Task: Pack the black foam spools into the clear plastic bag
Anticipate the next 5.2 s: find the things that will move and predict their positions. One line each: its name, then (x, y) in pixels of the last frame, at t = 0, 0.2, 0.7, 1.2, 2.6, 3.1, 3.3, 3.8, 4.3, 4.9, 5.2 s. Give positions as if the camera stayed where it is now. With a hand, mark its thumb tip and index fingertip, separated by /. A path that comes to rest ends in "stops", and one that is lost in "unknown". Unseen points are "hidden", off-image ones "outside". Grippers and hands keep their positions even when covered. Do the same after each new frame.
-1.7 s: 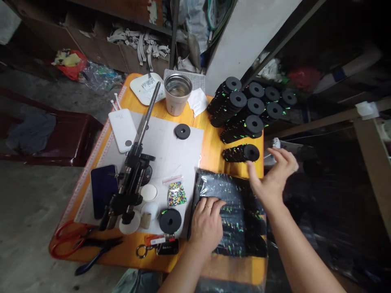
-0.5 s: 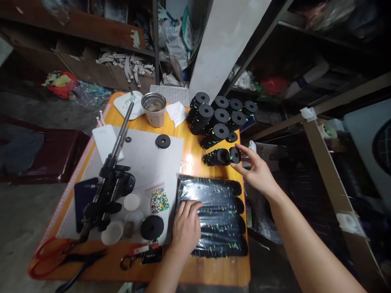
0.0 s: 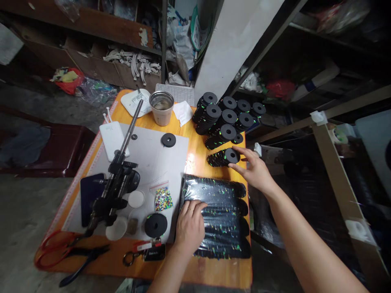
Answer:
stack of black foam spools: (223, 158) (223, 158) (220, 159) (217, 159) (221, 158) (225, 157) (225, 156) (252, 190) outside outside outside
left hand: (198, 212)/(208, 206) (198, 212)/(208, 206) (199, 213)/(208, 205) (198, 214)/(207, 206) (199, 213)/(208, 205) (226, 162)/(209, 154) unknown
right hand: (230, 163)/(233, 147) (229, 165)/(234, 146) (226, 163)/(225, 152) (221, 164)/(225, 151) (227, 168)/(240, 152) (216, 168)/(218, 152) (217, 165)/(217, 152) (240, 182)/(244, 167) outside/(258, 244) outside outside

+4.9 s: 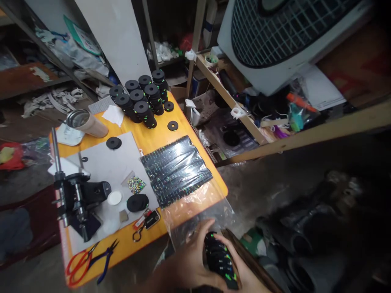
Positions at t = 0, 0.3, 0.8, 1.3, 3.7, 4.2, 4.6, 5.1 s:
stack of black foam spools: (220, 259) (235, 270) (230, 276) (207, 261) hidden (206, 172) stops
clear plastic bag of spools: (185, 186) (185, 186) (186, 187) (187, 188) (192, 177) (190, 174) stops
left hand: (221, 288)/(210, 221) (189, 241)/(195, 222) (187, 242)/(185, 239) (181, 235)/(182, 240) (222, 181)/(227, 177) (190, 180)/(195, 184) (191, 179)/(194, 182) (191, 179)/(193, 181)
right hand: outside/(213, 235) (251, 287)/(228, 240) outside/(216, 240) outside/(200, 231) unknown

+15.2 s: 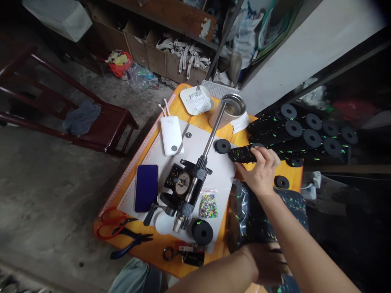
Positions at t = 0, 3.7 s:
stack of black foam spools: (246, 154) (266, 149)
left hand: (271, 276)/(274, 276) (289, 280)/(279, 277)
right hand: (239, 161)/(251, 149) (274, 158)/(279, 137)

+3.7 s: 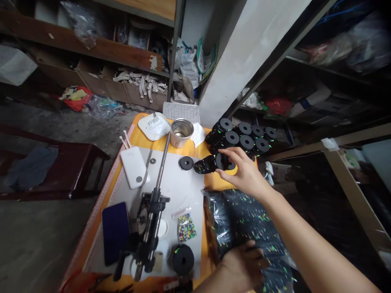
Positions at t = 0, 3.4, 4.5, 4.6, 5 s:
stack of black foam spools: (213, 164) outside outside outside outside
right hand: (219, 170)/(219, 152) outside outside outside outside

